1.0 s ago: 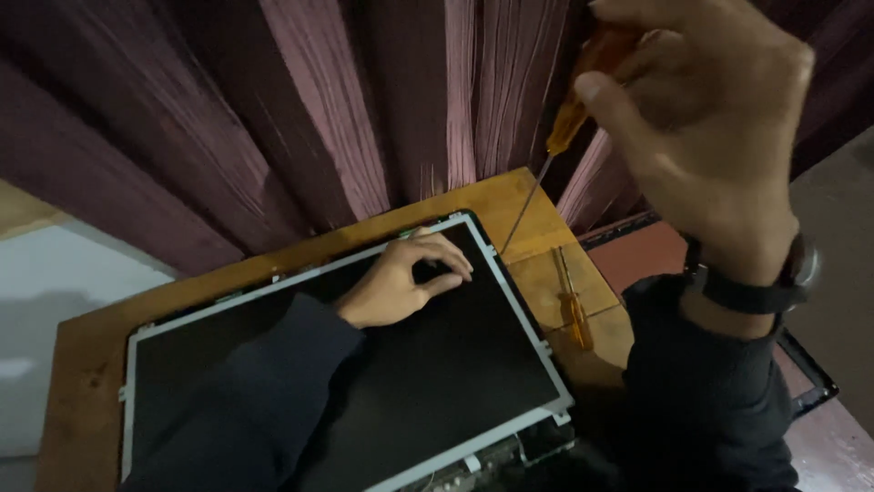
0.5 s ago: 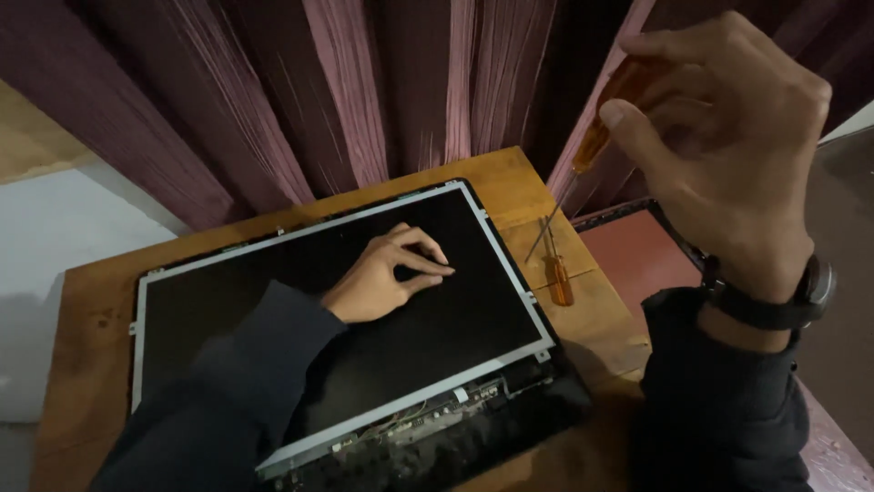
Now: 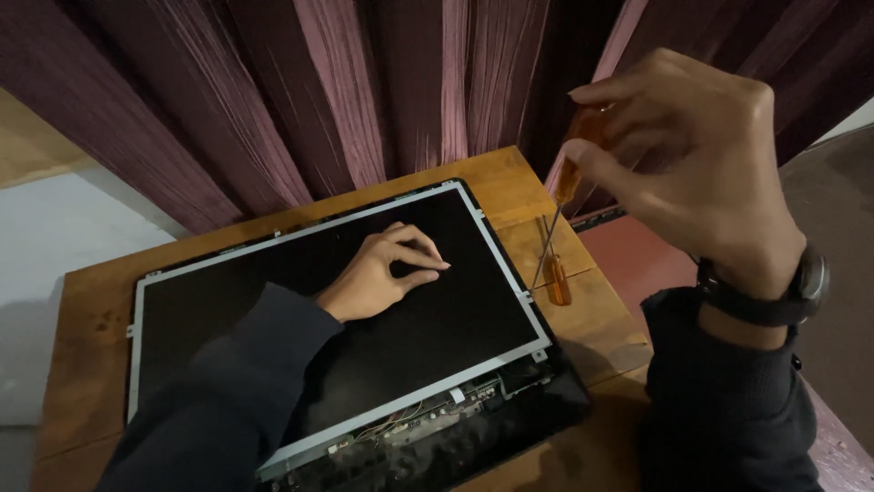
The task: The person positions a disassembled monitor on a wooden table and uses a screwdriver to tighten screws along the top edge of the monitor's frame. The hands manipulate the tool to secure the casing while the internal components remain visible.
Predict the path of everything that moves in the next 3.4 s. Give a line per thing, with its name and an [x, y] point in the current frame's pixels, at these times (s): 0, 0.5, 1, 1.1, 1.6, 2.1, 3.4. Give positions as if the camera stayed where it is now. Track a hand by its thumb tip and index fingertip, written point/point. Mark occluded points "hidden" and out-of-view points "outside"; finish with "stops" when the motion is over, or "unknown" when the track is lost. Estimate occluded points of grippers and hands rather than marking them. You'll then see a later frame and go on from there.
orange-handled screwdriver: [567, 187] [558, 191] [564, 198] [562, 202] [571, 207] [569, 208] [575, 202]
left hand: [440, 280]/[449, 269] [498, 293]/[512, 254] [540, 289]/[540, 293] [538, 290]/[539, 295] [536, 287]/[540, 294] [527, 286]/[539, 295] [517, 291]/[535, 295]
right hand: [565, 139]/[577, 99] [557, 144]/[565, 109] [550, 155]/[577, 117] [546, 160]/[578, 120] [561, 154]/[598, 133] [559, 151]/[589, 135] [573, 177]/[614, 142]

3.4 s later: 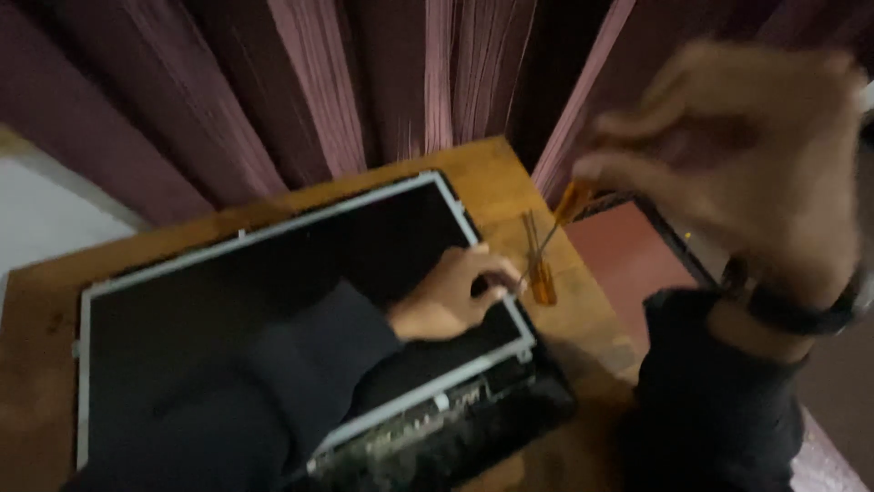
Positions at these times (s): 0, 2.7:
orange-handled screwdriver: [568, 209] [571, 232]
left hand: [501, 293]/[519, 297] [514, 307]/[524, 304]
right hand: [567, 182]/[611, 145] [775, 237]/[785, 212]

